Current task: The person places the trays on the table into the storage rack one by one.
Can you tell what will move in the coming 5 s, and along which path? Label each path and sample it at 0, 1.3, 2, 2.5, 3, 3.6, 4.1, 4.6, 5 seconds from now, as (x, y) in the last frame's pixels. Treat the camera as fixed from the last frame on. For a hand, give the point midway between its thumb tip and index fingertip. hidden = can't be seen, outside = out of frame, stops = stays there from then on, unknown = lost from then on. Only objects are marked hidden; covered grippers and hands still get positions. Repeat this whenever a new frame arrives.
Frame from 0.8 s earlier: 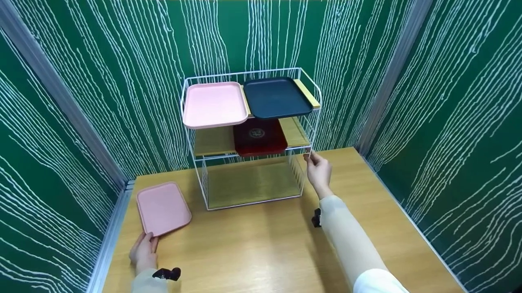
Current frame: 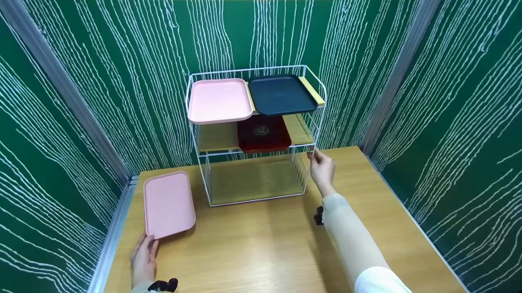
small pink rectangular tray: (169, 204) (189, 221) (213, 223) (228, 218) (231, 211) (241, 200) (250, 195) (255, 188) (254, 186)
left hand: (163, 228) (171, 243) (192, 240) (209, 233) (216, 230) (230, 221) (240, 216) (249, 209) (249, 207)

